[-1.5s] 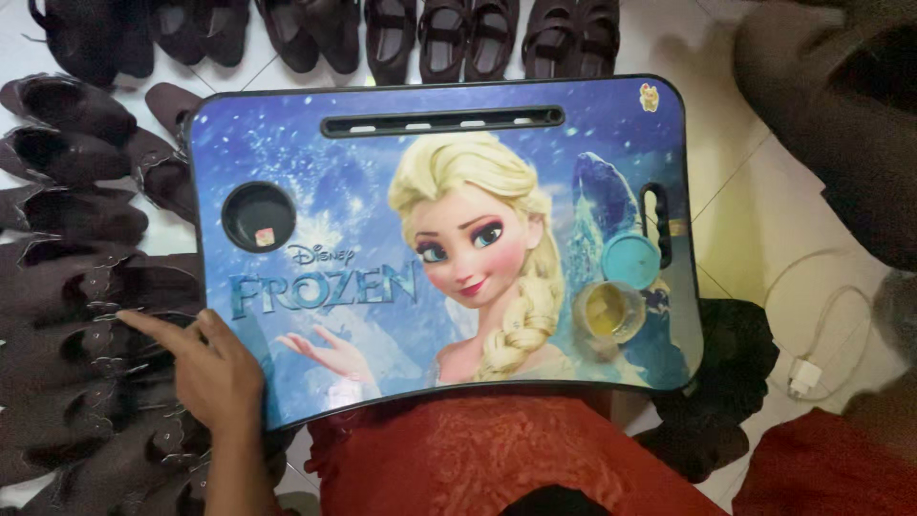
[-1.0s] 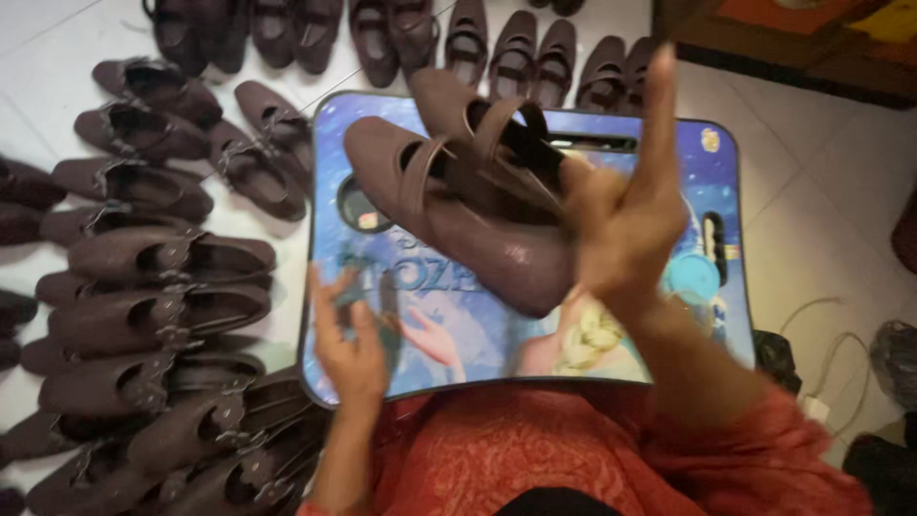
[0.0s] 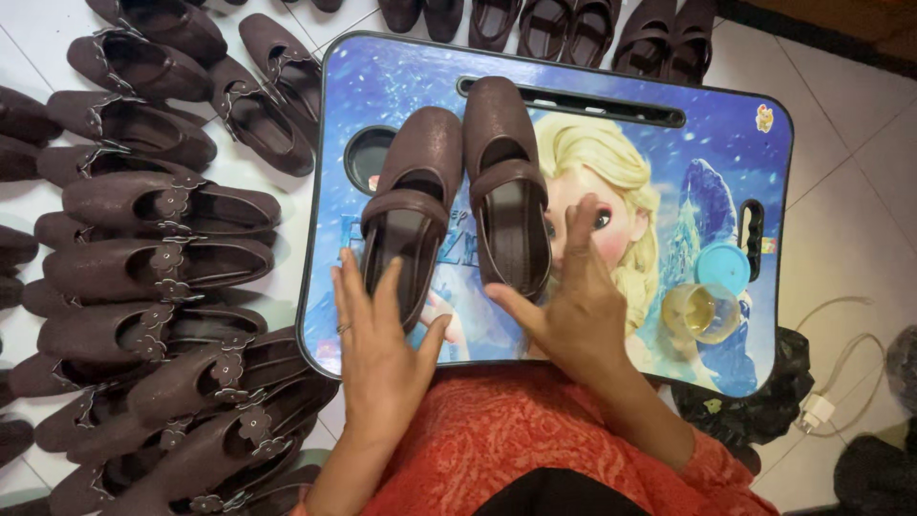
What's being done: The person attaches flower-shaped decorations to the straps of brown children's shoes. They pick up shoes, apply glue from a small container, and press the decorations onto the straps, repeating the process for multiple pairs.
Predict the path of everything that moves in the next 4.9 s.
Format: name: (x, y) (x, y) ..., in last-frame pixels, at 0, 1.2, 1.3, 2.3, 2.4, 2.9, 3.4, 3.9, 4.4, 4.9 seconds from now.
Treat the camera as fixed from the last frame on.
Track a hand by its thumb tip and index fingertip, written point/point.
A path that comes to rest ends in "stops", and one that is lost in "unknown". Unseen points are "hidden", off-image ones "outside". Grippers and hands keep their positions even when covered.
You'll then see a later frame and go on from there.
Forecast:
brown strap shoe: (411, 215) (372, 157) (386, 160) (364, 153) (344, 155) (359, 172) stops
brown strap shoe: (506, 186) (519, 124) (523, 122) (456, 151) (445, 144) (462, 170) stops
black plastic bag: (752, 394) (752, 394) (752, 394) (752, 394) (752, 394) (752, 394) (713, 392) (732, 369) (723, 341) outside
left hand: (442, 322)/(392, 266) (342, 261)/(393, 218) (354, 260)/(407, 220) (419, 250)/(391, 213) (394, 245)/(368, 217) (478, 316)/(445, 258) (613, 409)/(651, 408) (601, 395)/(633, 392) (620, 264)/(635, 212) (658, 208)/(644, 137)
right hand: (492, 291)/(600, 199) (599, 217)/(558, 185) (592, 211)/(557, 182) (431, 246)/(505, 181) (439, 240)/(498, 179) (564, 401)/(601, 392) (727, 418)/(827, 465) (798, 413)/(891, 411) (736, 342)/(828, 323) outside

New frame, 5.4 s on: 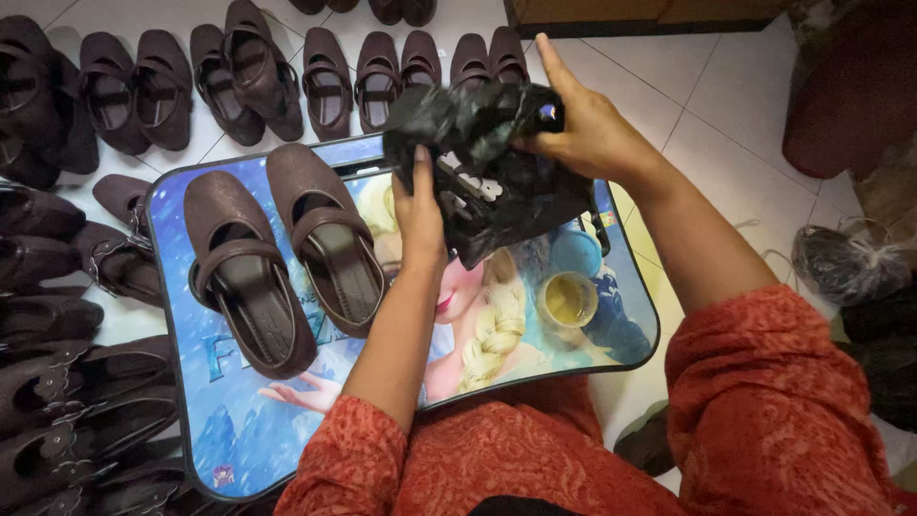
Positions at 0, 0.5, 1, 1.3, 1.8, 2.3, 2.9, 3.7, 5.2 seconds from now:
black plastic bag: (484, 165) (485, 150) (521, 224) (504, 197) (530, 191) (500, 163) (493, 127) (657, 83) hidden
pile of brown and white flower decorations: hidden hidden hidden (498, 261) (493, 278) (493, 263) (496, 263) (480, 251) (480, 251)
brown flower decoration with white back: hidden hidden hidden hidden hidden hidden hidden (481, 288) (474, 307)
left hand: (423, 137)/(427, 131) (460, 140)/(458, 128) (458, 260)/(475, 225) (457, 188)/(455, 175) (484, 267)/(435, 172) (457, 178)/(485, 187) (461, 188)/(471, 171) (416, 197)/(353, 164) (465, 307)/(460, 276)
right hand: (517, 149)/(543, 29) (531, 121)/(541, 10) (592, 233)/(542, 120) (532, 206)/(497, 118) (577, 169)/(520, 107) (558, 163)/(521, 63) (544, 196)/(526, 146) (764, 31)/(836, 31) (560, 355)/(579, 313)

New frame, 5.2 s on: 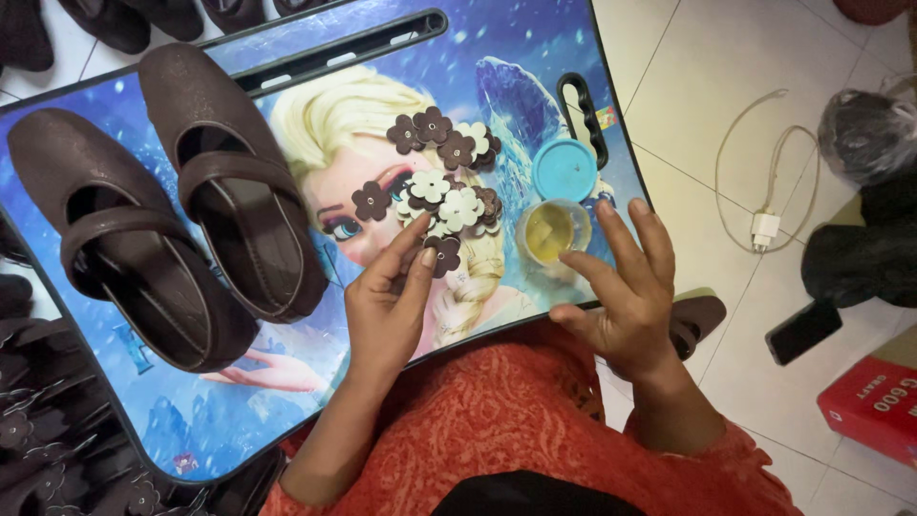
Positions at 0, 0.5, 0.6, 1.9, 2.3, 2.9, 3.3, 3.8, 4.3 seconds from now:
brown strap shoe: (232, 182) (232, 182) (232, 182) (232, 182) (232, 182) (232, 182) (232, 182) (266, 258) (307, 267)
brown flower decoration with white back: (443, 255) (456, 263) (456, 257) (426, 296) (425, 300) (436, 318) (449, 288) (418, 267) (359, 330)
left hand: (432, 256)/(423, 217) (448, 273)/(436, 226) (447, 275)/(435, 229) (402, 302)/(330, 236) (401, 305)/(331, 237) (408, 317)/(370, 241) (353, 273)/(319, 229) (302, 355)/(260, 324) (301, 328)/(281, 329)
right hand: (547, 310)/(570, 252) (561, 340)/(560, 299) (582, 345)/(557, 307) (464, 306)/(432, 287) (459, 313)/(428, 296) (465, 310)/(477, 257) (472, 293)/(504, 224) (446, 268)/(455, 191) (385, 311)/(366, 242)

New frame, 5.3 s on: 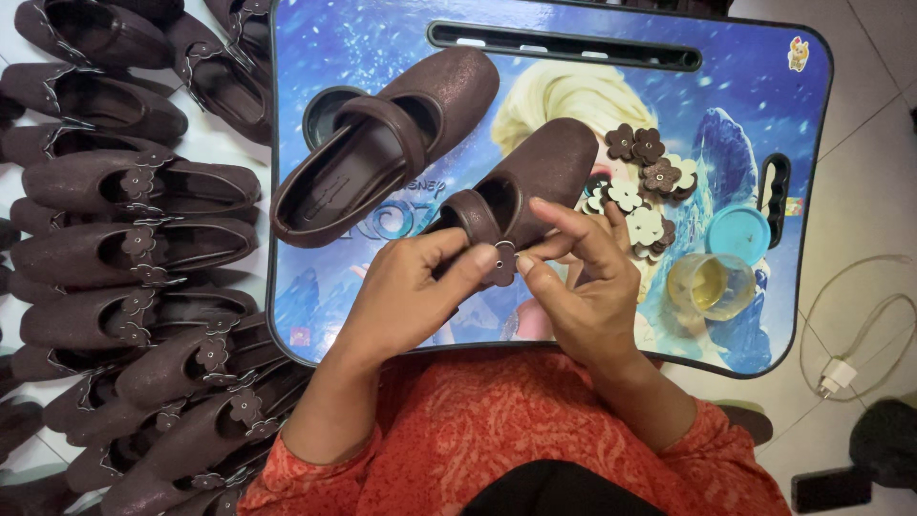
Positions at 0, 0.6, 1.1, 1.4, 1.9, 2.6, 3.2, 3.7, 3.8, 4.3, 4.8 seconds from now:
brown strap shoe: (502, 212) (495, 209) (493, 203) (503, 210) (506, 217) (546, 247) (530, 311) (491, 309) (488, 307) (478, 318) (457, 279)
brown flower decoration with white back: (499, 264) (494, 255) (490, 235) (486, 228) (498, 236) (543, 288) (527, 273) (501, 274) (497, 271) hidden hidden
left hand: (488, 255)/(487, 267) (499, 253)/(469, 265) (502, 242)/(469, 248) (508, 225)/(488, 239) (527, 241)/(477, 264) (538, 272)/(559, 239) (541, 333)/(504, 296) (485, 338)/(457, 275) (480, 338)/(457, 281) (477, 363)/(462, 322) (456, 332)/(420, 322)
right hand: (524, 262)/(531, 209) (513, 252)/(528, 202) (535, 266)/(567, 203) (551, 275)/(580, 224) (568, 287)/(599, 239) (596, 320)/(654, 292) (590, 331)/(657, 276) (524, 292)/(506, 233) (522, 290)/(506, 233) (513, 295)/(492, 243) (613, 309)/(663, 264)

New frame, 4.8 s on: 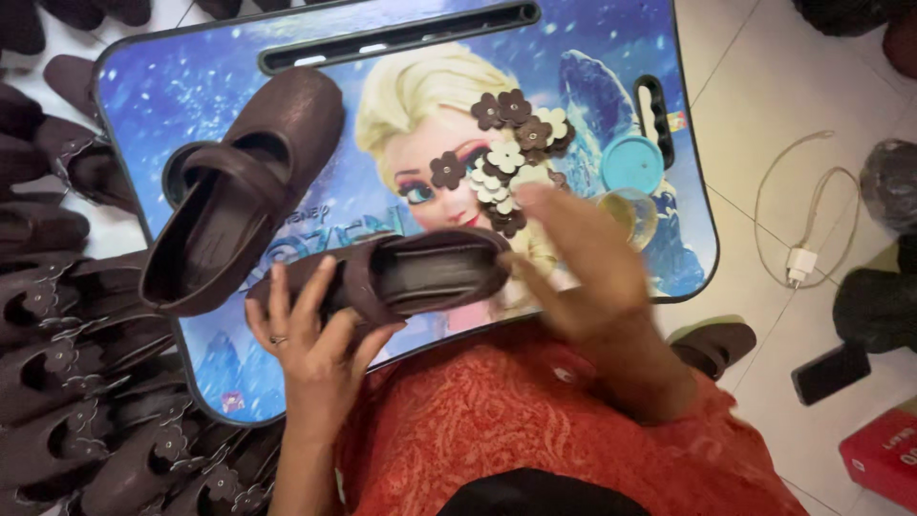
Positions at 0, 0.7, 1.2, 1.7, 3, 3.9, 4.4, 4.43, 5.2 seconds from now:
brown flower decoration with white back: hidden hidden hidden (574, 193) (520, 285) (505, 293) (492, 292) (492, 291) (503, 328)
left hand: (396, 329)/(356, 330) (542, 224)/(544, 206) (541, 192)/(536, 175) (570, 201)/(558, 186) (502, 285)/(510, 266) (483, 290)/(467, 230) (474, 289)/(455, 227) (474, 290)/(456, 229) (481, 318)/(472, 251)
right hand: (509, 257)/(529, 198) (590, 255)/(621, 213) (596, 257)/(629, 213) (613, 279)/(645, 247) (551, 298)/(533, 277) (531, 309)/(504, 293) (531, 316)/(504, 298) (529, 318)/(502, 301) (541, 313)/(550, 295)

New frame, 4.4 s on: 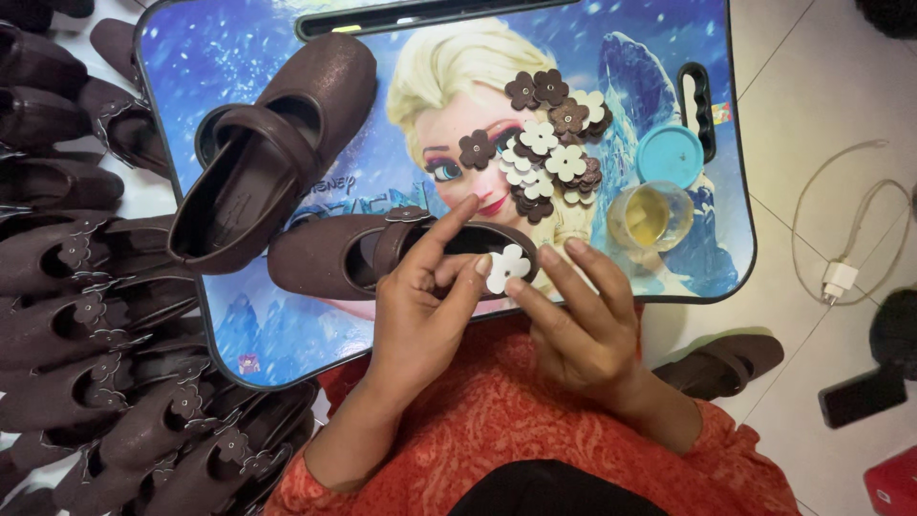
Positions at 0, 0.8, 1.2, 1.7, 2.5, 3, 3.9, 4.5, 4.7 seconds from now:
brown strap shoe: (401, 257) (401, 257) (401, 257) (404, 253) (408, 285) (408, 293) (401, 300) stops
brown flower decoration with white back: (507, 268) (515, 306) (509, 309) (462, 277) (443, 307) (442, 312) (434, 314) (435, 320) (436, 326)
left hand: (488, 265)/(474, 200) (493, 294)/(489, 225) (416, 299)/(403, 251) (412, 298)/(384, 288) (456, 353)/(414, 298) (448, 338)/(420, 307) (435, 329)/(411, 319) (435, 334)/(415, 321) (434, 337)/(411, 328)
right hand: (543, 300)/(517, 278) (557, 296)/(568, 271) (535, 308)/(593, 233) (489, 284)/(516, 189) (467, 304)/(443, 214) (467, 313)/(433, 228) (463, 315)/(441, 231) (465, 324)/(447, 237) (457, 345)/(458, 233)

